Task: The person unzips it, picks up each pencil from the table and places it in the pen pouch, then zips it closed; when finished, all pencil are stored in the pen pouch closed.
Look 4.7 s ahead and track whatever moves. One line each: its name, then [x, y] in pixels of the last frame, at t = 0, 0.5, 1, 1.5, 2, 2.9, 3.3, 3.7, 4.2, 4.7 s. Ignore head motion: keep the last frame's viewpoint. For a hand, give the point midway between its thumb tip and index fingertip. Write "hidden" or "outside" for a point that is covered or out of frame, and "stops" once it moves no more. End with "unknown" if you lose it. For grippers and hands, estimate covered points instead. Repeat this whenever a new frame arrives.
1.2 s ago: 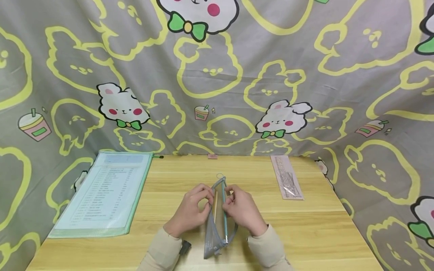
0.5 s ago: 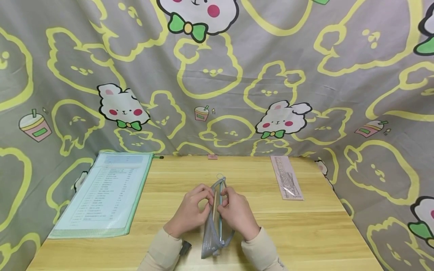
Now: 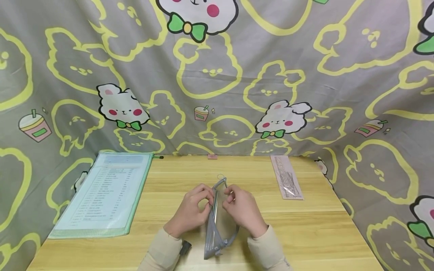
gray mesh pen pouch: [218, 220] [224, 223] [218, 225] [221, 216] [226, 213] [222, 204] [223, 203] [223, 202] [230, 203] [234, 203]
left hand: [210, 207] [213, 210] [214, 211] [212, 206] [207, 224] [191, 203] [192, 203] [193, 199] [248, 183] [253, 186]
right hand: [227, 200] [236, 183] [232, 185] [246, 187] [251, 191] [256, 196] stops

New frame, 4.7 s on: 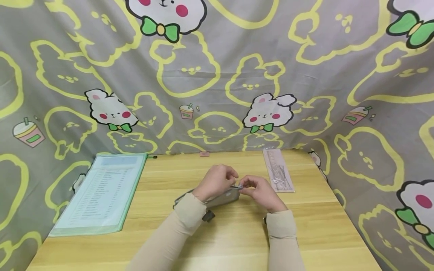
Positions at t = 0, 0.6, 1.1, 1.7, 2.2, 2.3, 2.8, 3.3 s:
left hand: [236, 180] [235, 188] [221, 189] [174, 201] [178, 199] [177, 199] [176, 199] [176, 188]
right hand: [239, 190] [242, 190] [242, 191] [243, 192] [252, 190] [253, 190] [252, 190] [250, 186]

